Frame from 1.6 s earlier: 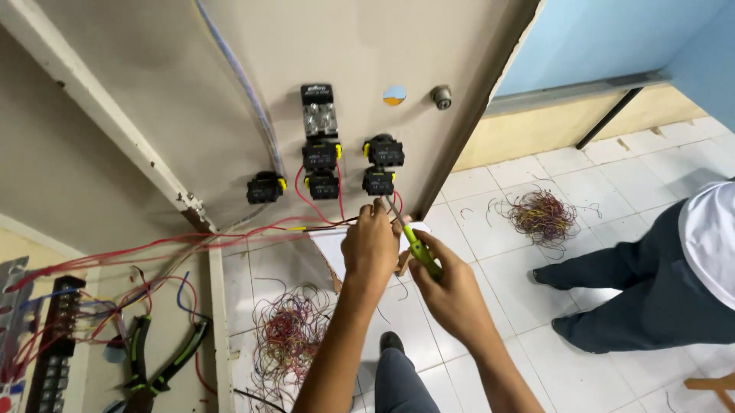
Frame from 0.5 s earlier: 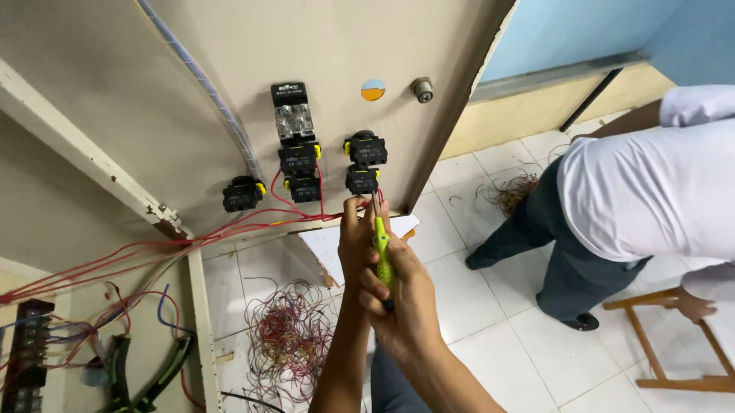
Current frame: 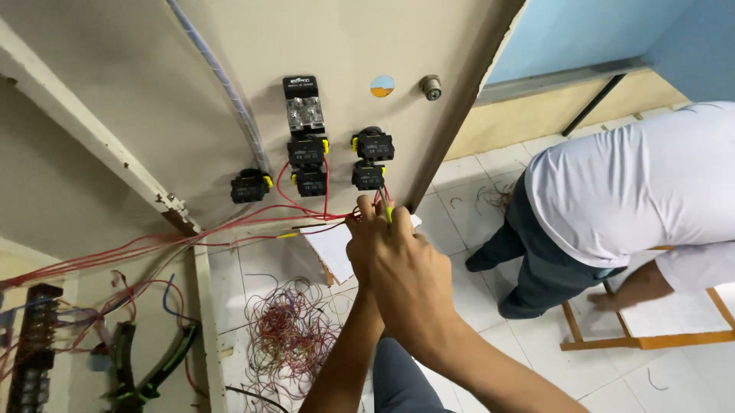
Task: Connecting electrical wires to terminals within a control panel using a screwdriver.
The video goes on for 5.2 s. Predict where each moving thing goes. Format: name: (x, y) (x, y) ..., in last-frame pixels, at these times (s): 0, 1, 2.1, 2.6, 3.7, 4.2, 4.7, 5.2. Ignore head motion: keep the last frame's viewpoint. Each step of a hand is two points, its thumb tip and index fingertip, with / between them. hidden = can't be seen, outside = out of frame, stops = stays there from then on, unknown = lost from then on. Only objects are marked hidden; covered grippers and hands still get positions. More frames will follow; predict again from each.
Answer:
lime green screwdriver: (389, 215) (385, 241) (387, 247) (401, 262) (330, 220) (299, 230) (279, 233) (295, 238)
bundle of long red wires: (195, 239) (190, 233) (183, 236) (179, 236) (154, 251) (135, 257) (121, 258) (116, 260)
left hand: (394, 219)/(394, 219) (396, 210)/(383, 215) (393, 221)/(382, 226) (378, 230)/(376, 237) (293, 162)/(284, 145) (264, 182)/(279, 158) (264, 196)/(276, 163) (263, 183)/(277, 165)
right hand: (391, 248)/(377, 201) (371, 301)/(373, 290) (389, 303)/(377, 310) (399, 304)/(415, 294) (344, 272)/(342, 282) (295, 286)/(299, 296) (274, 286)/(249, 291) (291, 305)/(283, 307)

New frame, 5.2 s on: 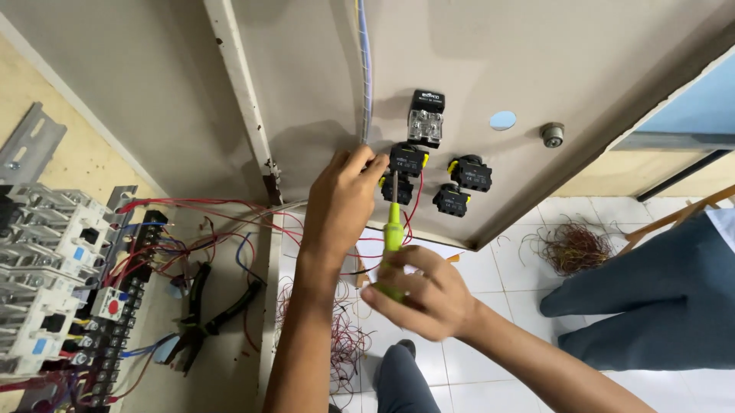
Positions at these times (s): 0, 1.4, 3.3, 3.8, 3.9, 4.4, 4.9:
lime green screwdriver: (394, 232) (419, 223) hidden hidden hidden (362, 267) (333, 245)
bundle of long red wires: (235, 211) (248, 201) (181, 237) (162, 243) (148, 241) (143, 255) (133, 239)
left hand: (364, 176)/(383, 163) (433, 184)/(439, 193) (147, 218)/(156, 210) (114, 222)/(131, 221) (116, 220)/(135, 225) (168, 239)/(174, 244) (184, 209)/(205, 211)
right hand: (376, 290)/(371, 290) (401, 276)/(403, 272) unknown

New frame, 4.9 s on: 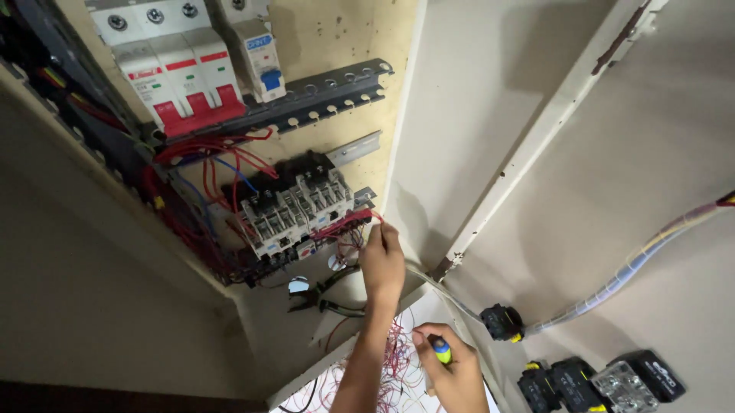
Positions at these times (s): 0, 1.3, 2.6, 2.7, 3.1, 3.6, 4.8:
lime green screwdriver: (441, 350) (415, 345) (302, 275) (295, 271) (292, 277) (292, 287) hidden
bundle of long red wires: (350, 220) (214, 234) (220, 244) (218, 243) (221, 250) (216, 254) (234, 264)
left hand: (387, 230)/(395, 240) (256, 269)/(233, 234) (248, 252)/(248, 250) (247, 254)/(248, 251) (244, 258)/(247, 251) (246, 261)/(237, 258) (246, 278)/(262, 277)
right hand: (417, 338)/(415, 336) (388, 334)/(388, 332) (281, 269)/(283, 257) (280, 266)/(283, 257) (274, 263)/(279, 265) (272, 276)/(275, 270) (275, 264)/(278, 261)

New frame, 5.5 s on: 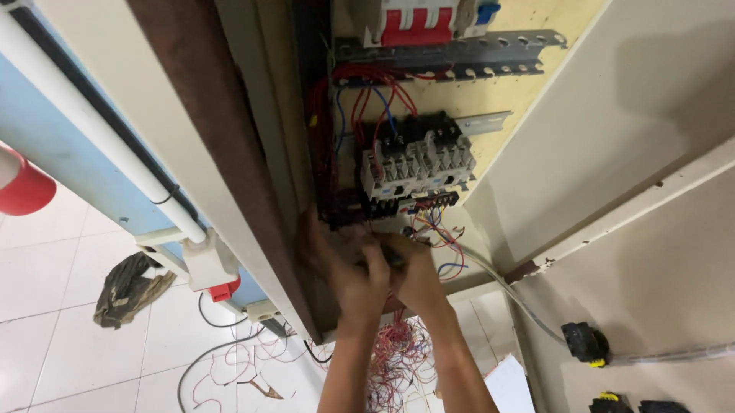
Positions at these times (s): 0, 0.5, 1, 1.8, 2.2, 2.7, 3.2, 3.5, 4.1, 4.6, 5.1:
lime green screwdriver: hidden (421, 179) (411, 150) (397, 113) hidden hidden hidden hidden hidden hidden (405, 165)
bundle of long red wires: (331, 172) (358, 93) (351, 87) (350, 81) (347, 88) (354, 96) (357, 95) (360, 94) (358, 107) (354, 116) (336, 153)
left hand: (356, 233)/(311, 209) (328, 116)/(312, 80) (307, 85)/(299, 71) (313, 78)/(309, 68) (322, 82)/(319, 74) (328, 94)/(327, 86) (319, 95)/(329, 82) (319, 110)/(326, 93) (325, 104)/(325, 80) (316, 110)/(314, 86) (339, 128)/(317, 115)
right hand: (368, 251)/(365, 242) (386, 137)/(379, 125) (382, 96)/(378, 77) (371, 84)/(367, 65) (368, 80)/(360, 75) (366, 94)/(365, 94) (385, 94)/(378, 98) (380, 110)/(371, 97) (378, 107)/(375, 94) (371, 95)/(361, 107) (356, 143)/(342, 142)

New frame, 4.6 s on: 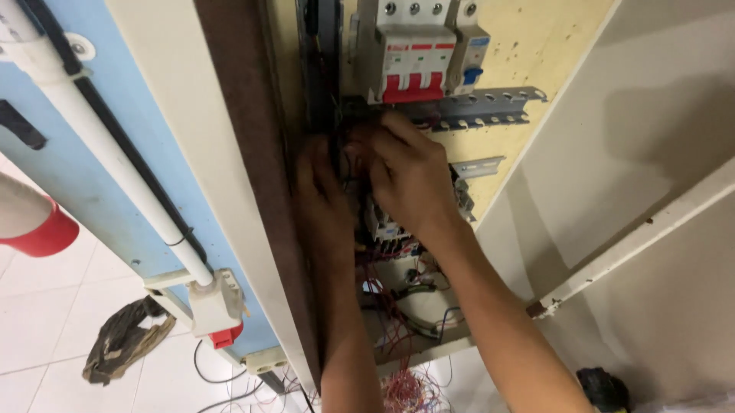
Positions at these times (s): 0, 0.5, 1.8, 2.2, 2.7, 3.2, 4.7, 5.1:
lime green screwdriver: hidden (394, 193) hidden hidden (428, 177) (450, 161) (410, 149) (397, 195)
bundle of long red wires: (350, 155) (334, 186) (346, 210) (348, 228) (344, 221) (349, 223) (351, 232) (361, 238)
left hand: (317, 150)/(315, 130) (337, 165)/(317, 155) (319, 154)/(319, 128) (326, 179)/(313, 162) (340, 153)/(333, 137) (336, 156)/(321, 130) (326, 154)/(329, 135) (327, 148)/(327, 131)
right hand: (363, 135)/(355, 146) (351, 174)/(338, 174) (355, 122)/(343, 119) (349, 161)/(339, 164) (378, 176)/(385, 174) (415, 150)/(408, 148) (381, 109)/(397, 119) (378, 161)/(377, 169)

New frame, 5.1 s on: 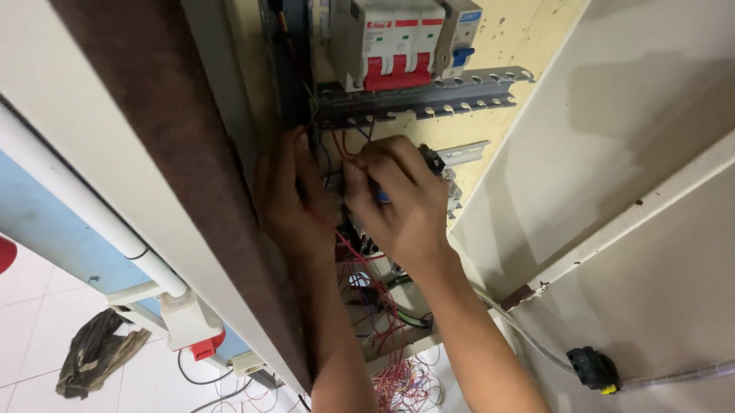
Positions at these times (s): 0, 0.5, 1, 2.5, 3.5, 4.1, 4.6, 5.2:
lime green screwdriver: (382, 195) (379, 174) (376, 155) (399, 210) (515, 334) (500, 352) (473, 332) (446, 312)
bundle of long red wires: (345, 243) (352, 233) (360, 241) (367, 281) (402, 300) (374, 314) (366, 316) (378, 308)
left hand: (300, 145)/(299, 125) (304, 145)/(296, 128) (324, 153)/(326, 143) (328, 243)/(295, 230) (425, 296)/(408, 247) outside (387, 378)/(387, 352) (373, 345)/(360, 309)
right hand: (359, 158)/(358, 168) (356, 184)/(352, 176) (340, 127)/(335, 121) (369, 185)/(367, 185) (469, 322)/(456, 314) (445, 283)/(444, 275) (390, 313)/(365, 290) (408, 309)/(414, 302)

